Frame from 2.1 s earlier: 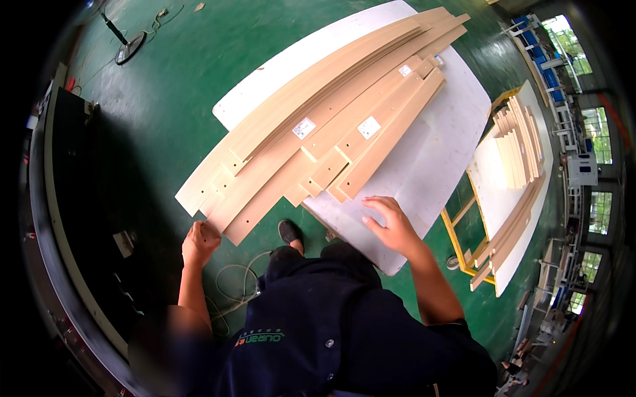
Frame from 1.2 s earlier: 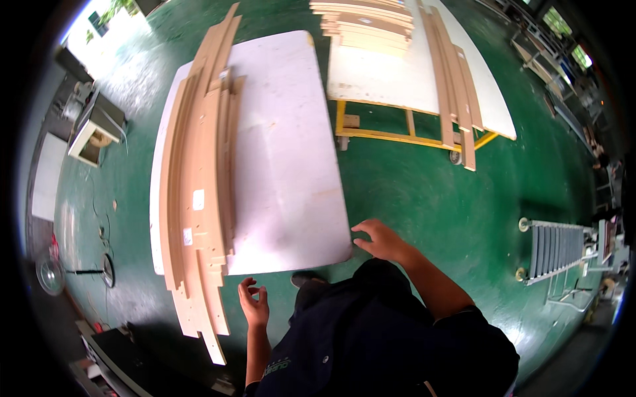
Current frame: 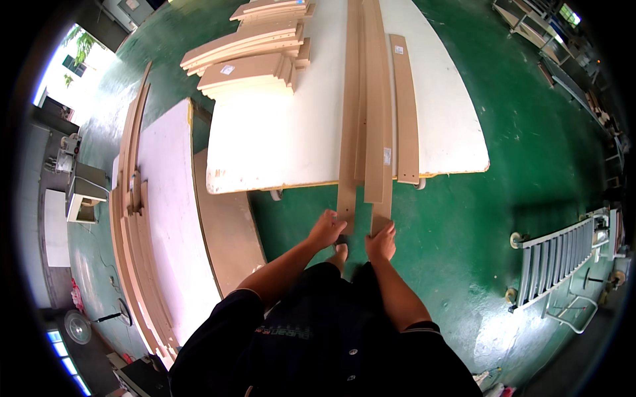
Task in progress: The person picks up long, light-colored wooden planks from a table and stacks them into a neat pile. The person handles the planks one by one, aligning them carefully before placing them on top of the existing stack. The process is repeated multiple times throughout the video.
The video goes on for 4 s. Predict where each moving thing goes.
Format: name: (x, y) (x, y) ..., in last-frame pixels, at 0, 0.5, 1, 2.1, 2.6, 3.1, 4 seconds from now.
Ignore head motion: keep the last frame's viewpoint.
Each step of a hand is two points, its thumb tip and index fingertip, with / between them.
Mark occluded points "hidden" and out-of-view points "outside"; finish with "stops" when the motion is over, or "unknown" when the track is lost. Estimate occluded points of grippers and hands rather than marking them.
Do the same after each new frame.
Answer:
bundle of long light wooden planks: (385, 114) (390, 107) (390, 106) (428, 160) (449, 172) (441, 144) (403, 100)
medium-length light wooden plank: (375, 94) (379, 91) (382, 83) (375, 132) (411, 167) stops
left hand: (344, 223)/(334, 213) (370, 207)/(346, 194) (376, 203)/(355, 193) (362, 199)/(340, 189) (378, 207)/(369, 207) (409, 198)/(406, 200) (401, 212)/(396, 212)
right hand: (368, 235)/(392, 223) (364, 235)/(385, 227) (366, 235)/(387, 225) (432, 232)/(421, 218) (473, 222)/(439, 213) (463, 205)/(442, 207) (388, 239)/(409, 229)

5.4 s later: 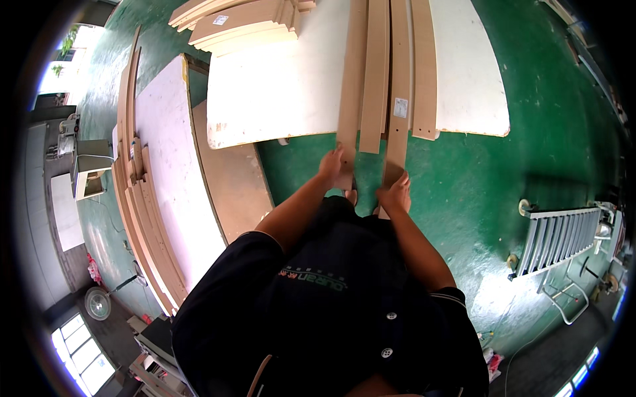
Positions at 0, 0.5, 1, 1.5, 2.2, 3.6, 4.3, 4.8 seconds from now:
bundle of long light wooden planks: (400, 69) (399, 46) (399, 46) (409, 66) (395, 110) (410, 71) (433, 76) (452, 94)
left hand: (343, 149)/(340, 151) (359, 142)/(360, 157) (404, 76)/(400, 83) (408, 123)/(407, 122) (352, 184)/(345, 190) (398, 149)/(400, 162) (429, 126)/(443, 136) (423, 91)/(471, 116)
right hand: (383, 189)/(406, 172) (364, 142)/(379, 140) (383, 178)/(408, 170) (383, 209)/(406, 204) (372, 197)/(396, 189) (392, 202)/(397, 196) (394, 302)/(407, 295) (411, 308)/(430, 318)

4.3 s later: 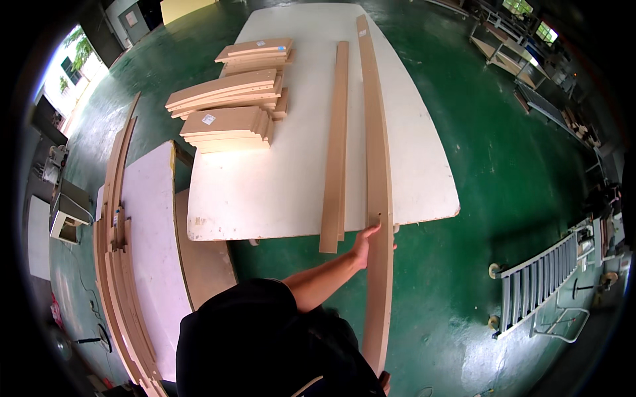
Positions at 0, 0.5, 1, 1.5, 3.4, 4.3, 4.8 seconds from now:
bundle of long light wooden planks: (379, 179) (381, 197) (217, 127) hidden (456, 262) outside outside
left hand: (378, 224)/(392, 229) (357, 199)/(401, 210) (274, 284)/(309, 268) (236, 367)/(226, 323) (324, 384)/(307, 377) outside outside
right hand: (366, 379)/(379, 373) (387, 383)/(408, 388) (362, 349)/(372, 337) unknown

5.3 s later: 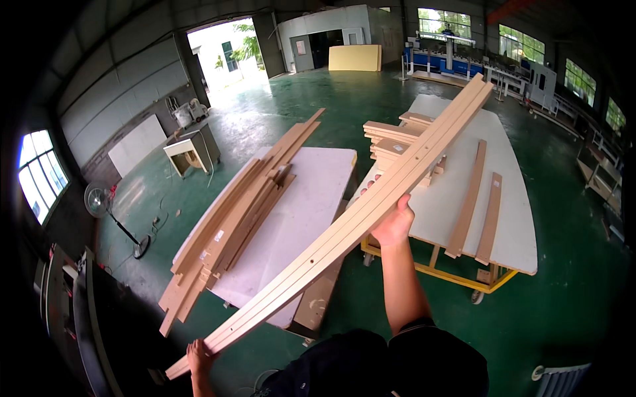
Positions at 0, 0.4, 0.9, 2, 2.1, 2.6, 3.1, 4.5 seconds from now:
bundle of long light wooden planks: (346, 233) (350, 246) (365, 263) (380, 244) (381, 246) (382, 246) (385, 248) (281, 294)
left hand: (219, 359)/(203, 346) (231, 372)/(216, 362) (237, 383)/(221, 372) (236, 369)/(227, 367) (237, 370)/(228, 367) (239, 373)/(228, 365) (241, 376)/(229, 366) (234, 356)/(222, 336)
right hand: (408, 199)/(377, 179) (471, 117)/(458, 105) (502, 92)/(492, 89) (509, 97)/(499, 90) (510, 98)/(500, 90) (509, 98)/(498, 90) (516, 92)/(499, 80) (417, 138)/(409, 137)

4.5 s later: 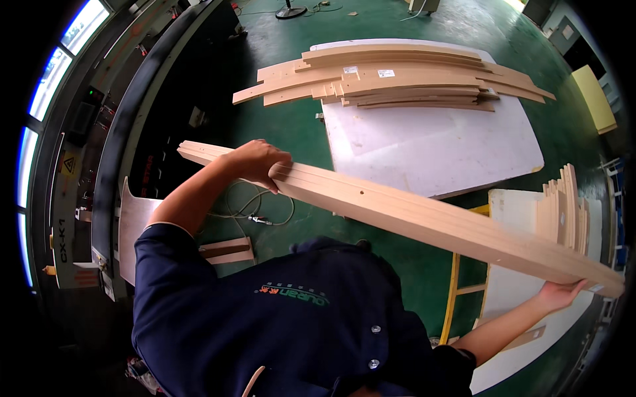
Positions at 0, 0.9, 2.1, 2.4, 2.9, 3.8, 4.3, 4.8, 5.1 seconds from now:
bundle of long light wooden planks: (388, 210) (360, 69) (395, 54) (389, 62) (380, 63) (380, 62) (377, 68) (364, 71) (365, 71)
left hand: (272, 194)/(284, 165) (286, 80)/(300, 72) (304, 61)/(306, 66) (322, 64)/(321, 67) (327, 64)/(328, 69) (338, 65)/(340, 72) (346, 70)/(341, 72) stops
right hand: (588, 278)/(587, 259) (489, 56)/(487, 59) (433, 55)/(437, 62) (399, 54)/(411, 59) (334, 61)/(342, 75) (344, 63)/(354, 75) (352, 70)/(358, 79) (348, 69)/(355, 81) (348, 69)/(353, 81)

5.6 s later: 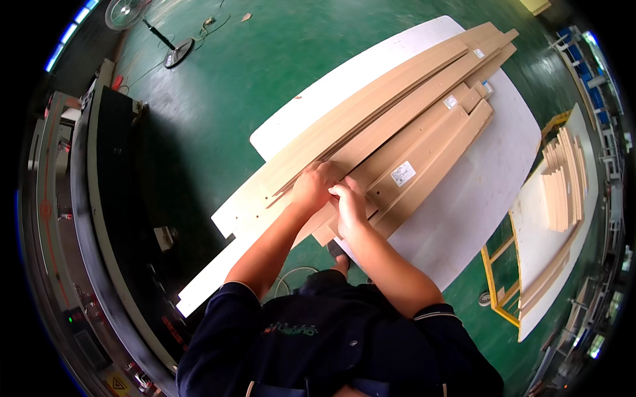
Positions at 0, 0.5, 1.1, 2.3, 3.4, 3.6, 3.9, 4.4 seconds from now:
bundle of long light wooden planks: (358, 149) (317, 187) (323, 176) (330, 167) (369, 123) (371, 121) (370, 120) (356, 132)
left hand: (331, 179)/(328, 164) (191, 273)/(185, 277) (181, 291)/(187, 298) (204, 267)/(214, 268) (224, 242)/(231, 247) (229, 236)/(237, 241) (229, 235)/(237, 240) (229, 236)/(239, 246)
right hand: (333, 186)/(336, 180) (363, 239)/(360, 225) (400, 235)/(398, 226) (431, 232)/(429, 224) (431, 239)/(430, 232) (433, 241)/(433, 234) (433, 242)/(432, 236) (441, 249)/(441, 244)

